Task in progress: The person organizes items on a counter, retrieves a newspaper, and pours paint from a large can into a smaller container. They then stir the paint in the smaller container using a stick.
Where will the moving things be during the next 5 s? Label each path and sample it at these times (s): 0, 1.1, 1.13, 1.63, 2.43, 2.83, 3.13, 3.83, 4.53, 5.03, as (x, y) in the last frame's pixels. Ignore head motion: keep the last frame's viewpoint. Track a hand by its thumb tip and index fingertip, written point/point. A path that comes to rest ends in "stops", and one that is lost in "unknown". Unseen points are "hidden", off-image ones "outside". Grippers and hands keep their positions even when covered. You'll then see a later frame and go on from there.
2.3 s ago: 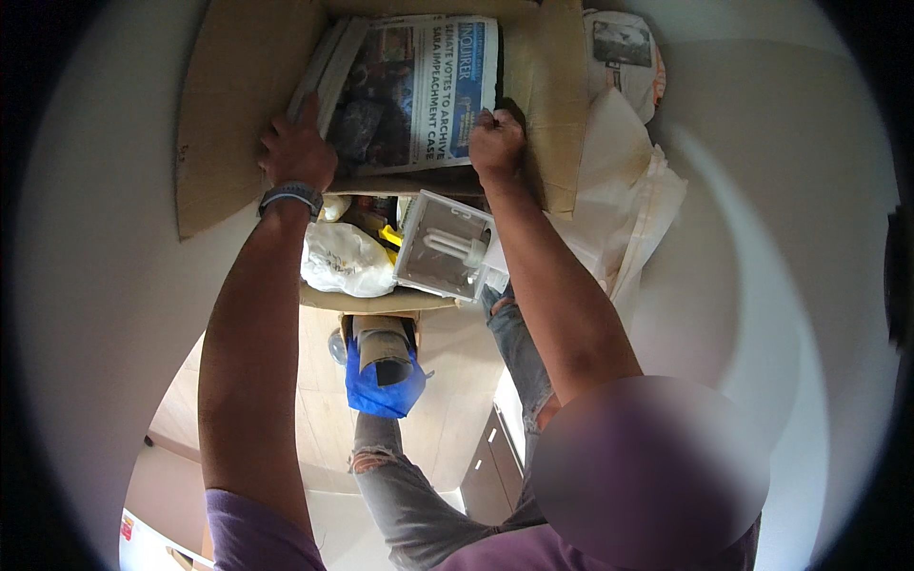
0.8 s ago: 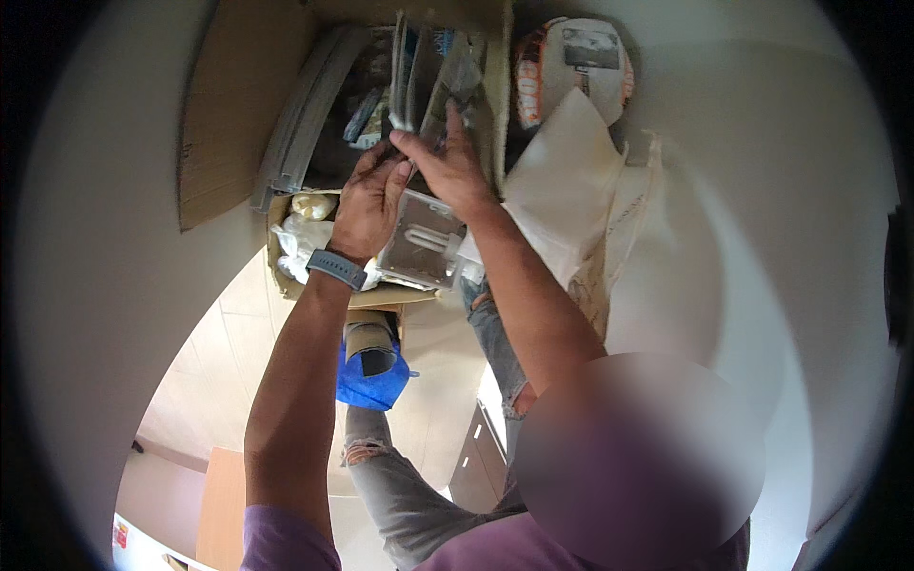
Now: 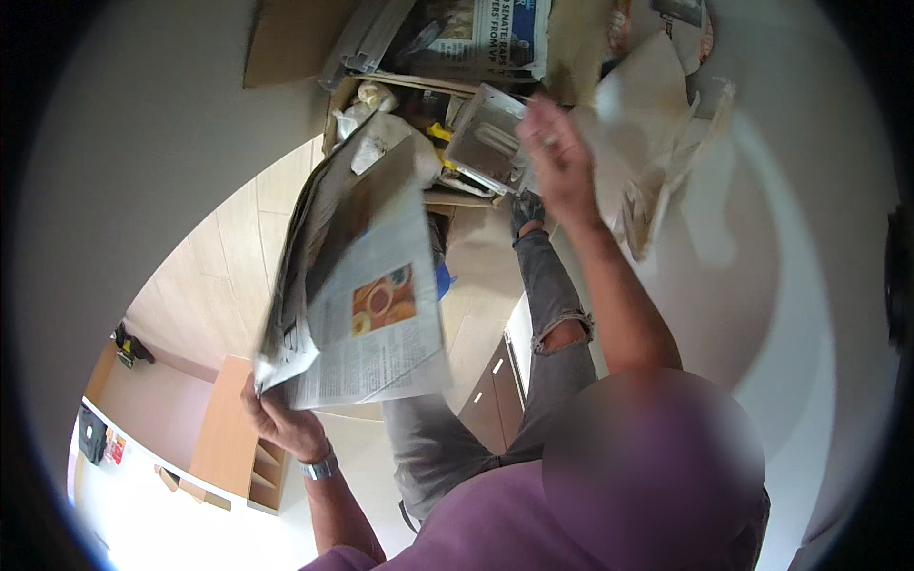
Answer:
newspaper with blue masthead: (357, 278) (344, 314) (348, 310) (388, 228) (388, 228) (388, 228) (388, 228) (403, 259) (371, 343) (552, 317)
printed carton holding a blue bag: (438, 257) (469, 333) (476, 335) (649, 154) outside outside outside (479, 18) stops
large cardboard box with flaps: (450, 43) (450, 43) (450, 43) (450, 43) (434, 29) (446, 35) (396, 81) stops
left hand: (263, 392)/(258, 372) (300, 340)/(304, 333) (303, 334)/(308, 327) (452, 179)/(435, 151) (656, 129)/(641, 86) (629, 145)/(617, 98) (396, 243)/(381, 236) (370, 265)/(380, 265) (425, 382)/(416, 375) (322, 425)/(331, 412)
right hand: (522, 128)/(532, 105) (519, 303)/(512, 296) (530, 304)/(522, 297) (726, 211)/(709, 198) outside/(656, 1) outside outside (478, 280)/(454, 246) (400, 364)/(411, 356) (573, 425)/(596, 363)

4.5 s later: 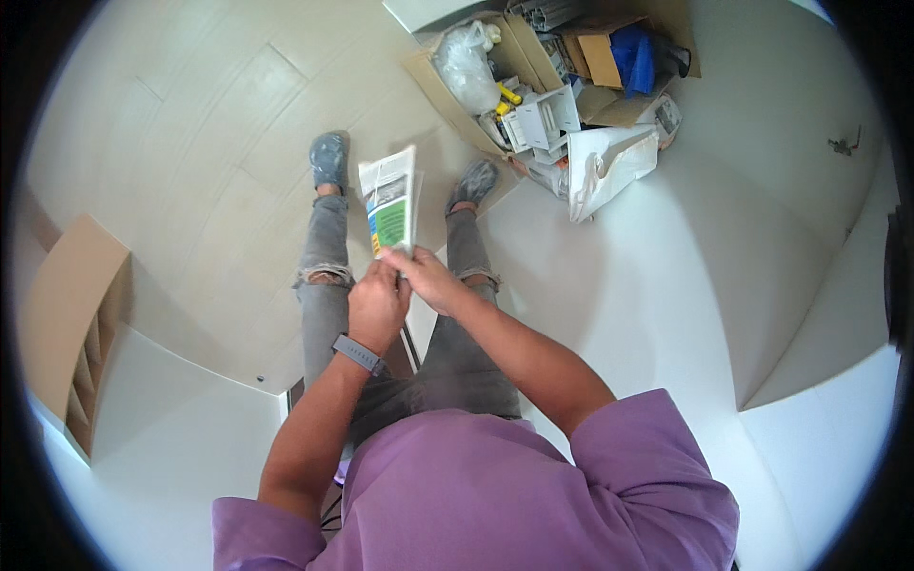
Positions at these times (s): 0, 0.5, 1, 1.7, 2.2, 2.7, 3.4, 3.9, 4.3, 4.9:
newspaper with blue masthead: (390, 203) (744, 170) (480, 331) (73, 453) hidden hidden hidden hidden hidden hidden
left hand: (401, 280)/(393, 269) (191, 327)/(199, 318) (259, 307)/(306, 200) (111, 347)/(148, 256) unknown
right hand: (392, 245)/(382, 251) (692, 238)/(692, 215) (447, 351)/(431, 322) (591, 51)/outside unknown

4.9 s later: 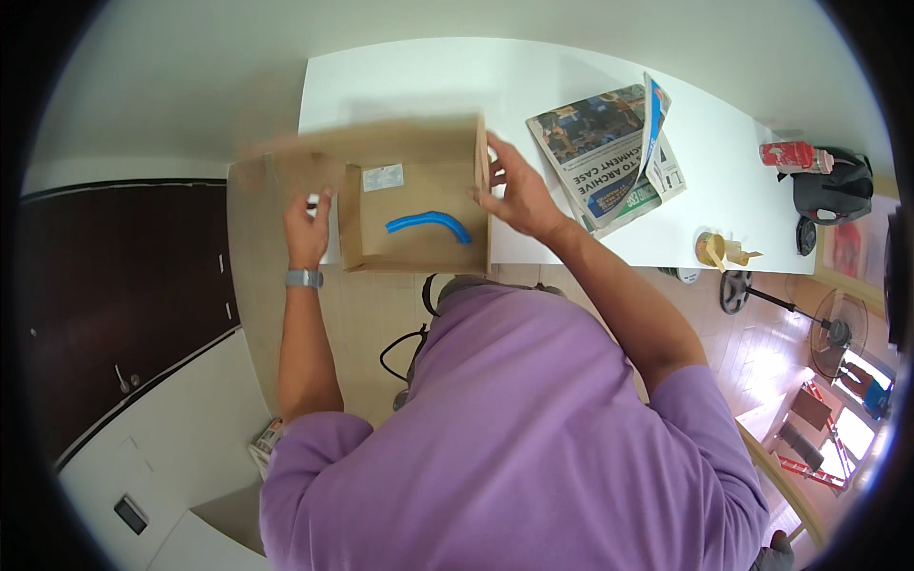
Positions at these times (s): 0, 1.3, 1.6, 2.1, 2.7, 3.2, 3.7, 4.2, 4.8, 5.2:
newspaper with blue masthead: (607, 157) (607, 157) (594, 118) (618, 123) (717, 178) (653, 144) (666, 159) (656, 131) (694, 153) (710, 165)
left hand: (330, 197)/(322, 191) (444, 168)/(430, 133) (495, 78)/(477, 74) (479, 120)/(453, 116) (631, 211)/(628, 200) (607, 139)/(594, 122) (609, 222)/(588, 174) (597, 180)/(579, 153) (647, 149)/(621, 149) (652, 171)/(640, 163)
right hand: (477, 192)/(482, 134) (616, 221)/(631, 215) (605, 202)/(626, 203) (629, 169)/(646, 159) (646, 330)/(647, 324) (595, 382)/(591, 378) (673, 368)/(670, 364) (677, 357)/(673, 356) (696, 345)/(693, 341) (742, 278)/(737, 261)

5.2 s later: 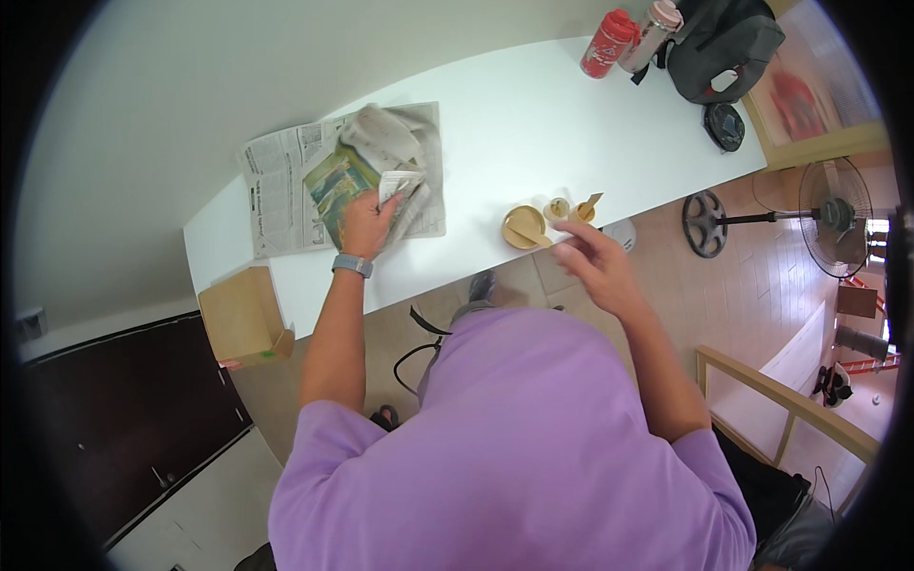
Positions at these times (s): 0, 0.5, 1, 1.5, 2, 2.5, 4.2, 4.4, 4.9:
newspaper with blue masthead: (347, 180) (342, 185) (337, 184) (332, 182) (343, 187) (352, 221) (207, 162) (242, 176) (349, 224)
left hand: (400, 195)/(394, 193) (348, 206)/(362, 199) (263, 220)/(271, 211) (269, 229)/(244, 222) (289, 203)/(258, 208) (295, 280)/(282, 277) unknown
right hand: (559, 252)/(556, 230) (411, 200)/(421, 202) (419, 189)/(425, 195) (442, 191)/(482, 167) (445, 167)/(470, 157) (469, 160)/(480, 158) (306, 127)/(307, 118) (357, 103)/(320, 99) (407, 262)/(390, 247)

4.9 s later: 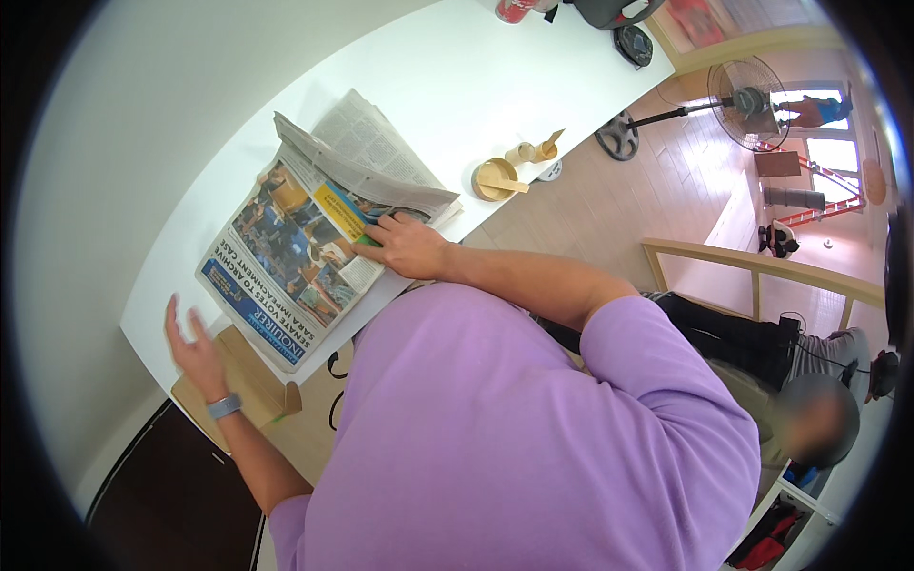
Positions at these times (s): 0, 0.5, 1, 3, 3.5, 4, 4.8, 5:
newspaper with blue masthead: (317, 236) (320, 229) (330, 226) (319, 228) (334, 234) (374, 219) stops
round paint container with stick: (496, 178) (496, 178) (496, 178) (347, 231) (349, 218) stops
left hand: (197, 316)/(178, 297) (368, 304)/(361, 265) (363, 263)/(343, 220) (343, 255)/(320, 223) (315, 256)/(286, 231) (532, 240)/(531, 208) (724, 114)/(715, 93) (730, 98)/(717, 84)
right hand: (384, 254)/(359, 246) (381, 279)/(363, 255) (407, 234)/(402, 198) (349, 255)/(334, 201) (460, 234)/(469, 191) (616, 258)/(613, 247) (787, 194)/(781, 186) (791, 157)/(787, 151)

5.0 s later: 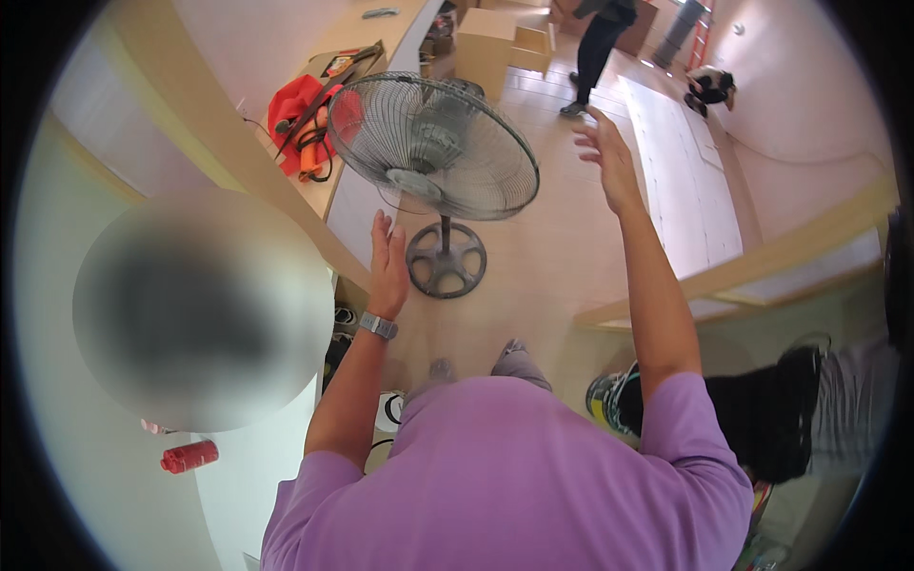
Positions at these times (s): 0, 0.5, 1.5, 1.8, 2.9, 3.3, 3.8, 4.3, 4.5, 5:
black pedestal fan: (434, 146) (427, 166) (448, 133) (443, 136) (457, 106) stops
left hand: (393, 230)/(378, 213) (440, 223)/(414, 216) (447, 167)/(416, 176) (441, 220)/(410, 234) (458, 416)/(459, 427) (496, 432)/(511, 432) (503, 364)/(513, 365) (508, 367)/(513, 368) (517, 361)/(520, 359) (481, 392)/(481, 390)
right hand: (599, 125)/(588, 110) (458, 113)/(447, 93) (446, 88)/(430, 94) (450, 86)/(438, 87) (539, 210)/(546, 215) (529, 211)/(539, 210) (520, 261)/(516, 256) (516, 257)/(511, 252) (522, 253)/(517, 255) (484, 263)/(482, 264)

